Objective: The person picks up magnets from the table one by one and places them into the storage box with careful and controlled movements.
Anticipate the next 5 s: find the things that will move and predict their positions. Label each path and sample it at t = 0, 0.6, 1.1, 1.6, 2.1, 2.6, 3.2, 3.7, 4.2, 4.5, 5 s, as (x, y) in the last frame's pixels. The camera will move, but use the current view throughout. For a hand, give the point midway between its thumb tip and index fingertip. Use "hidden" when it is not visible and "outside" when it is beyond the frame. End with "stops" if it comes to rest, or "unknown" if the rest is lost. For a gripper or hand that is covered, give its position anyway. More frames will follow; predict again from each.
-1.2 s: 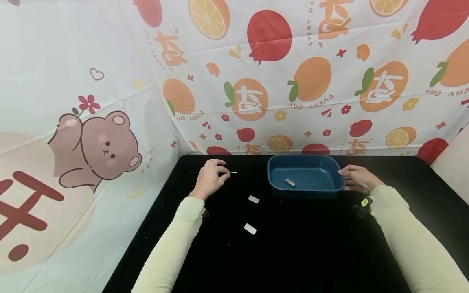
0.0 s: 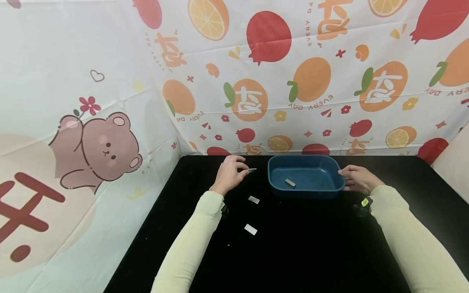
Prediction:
thin rectangular silver magnet: (252, 169) (257, 168) (260, 168) (263, 167) (270, 166) (277, 166) (283, 165) (288, 168) (291, 166) stops
left hand: (236, 171) (241, 171) (245, 170) (247, 169) (254, 168) (261, 166) (268, 166) (274, 167) (277, 167) stops

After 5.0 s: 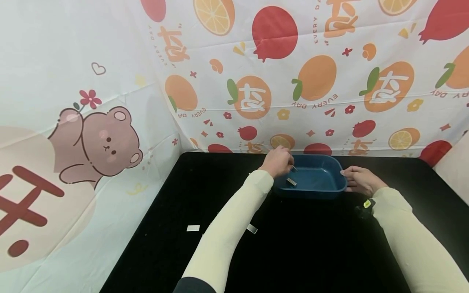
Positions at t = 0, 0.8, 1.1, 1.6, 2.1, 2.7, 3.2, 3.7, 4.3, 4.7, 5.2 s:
left hand: (281, 167) (283, 169) (283, 169) (285, 169) (284, 171) (283, 172) (278, 178) (277, 172) (269, 167) (261, 166) (250, 166)

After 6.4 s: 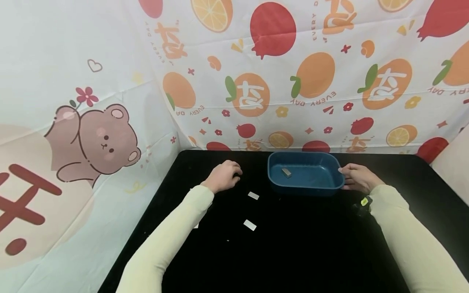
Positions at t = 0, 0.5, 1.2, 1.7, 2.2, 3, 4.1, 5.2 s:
thin rectangular silver magnet: (254, 195) (254, 195) (254, 195) (254, 195) (255, 196) (254, 196) (254, 196) (234, 180)
left hand: (228, 177) (227, 179) (236, 190) (239, 192) (239, 195) (239, 194) (238, 197) (218, 182)

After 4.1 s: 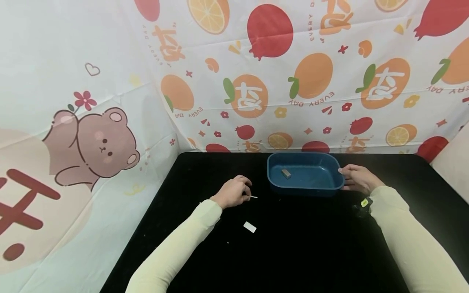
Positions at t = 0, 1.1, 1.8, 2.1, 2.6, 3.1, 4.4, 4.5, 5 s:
thin rectangular silver magnet: (253, 197) (233, 182) (214, 172) (210, 169) (212, 166) (216, 163) (242, 153) (244, 153) (258, 152)
left hand: (238, 199) (218, 184) (197, 175) (193, 172) (196, 170) (201, 166) (226, 159) (229, 158) (243, 155)

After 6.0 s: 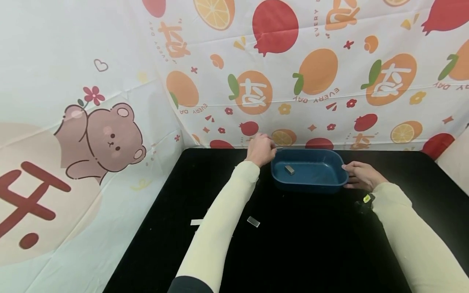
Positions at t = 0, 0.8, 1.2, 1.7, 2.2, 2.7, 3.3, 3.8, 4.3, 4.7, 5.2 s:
thin rectangular silver magnet: (279, 149) (288, 153) (288, 155) (290, 156) (292, 160) (291, 160) (290, 164) (289, 167) stops
left hand: (264, 149) (274, 154) (275, 156) (276, 158) (280, 159) (278, 160) (279, 161) (275, 161) (270, 161) (275, 159) (269, 161)

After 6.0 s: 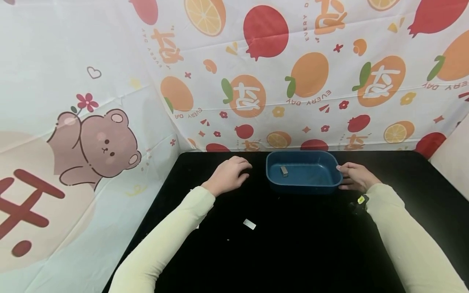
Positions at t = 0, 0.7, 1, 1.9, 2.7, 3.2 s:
left hand: (238, 172) (210, 185) (198, 193) (178, 221) (175, 228) (176, 229)

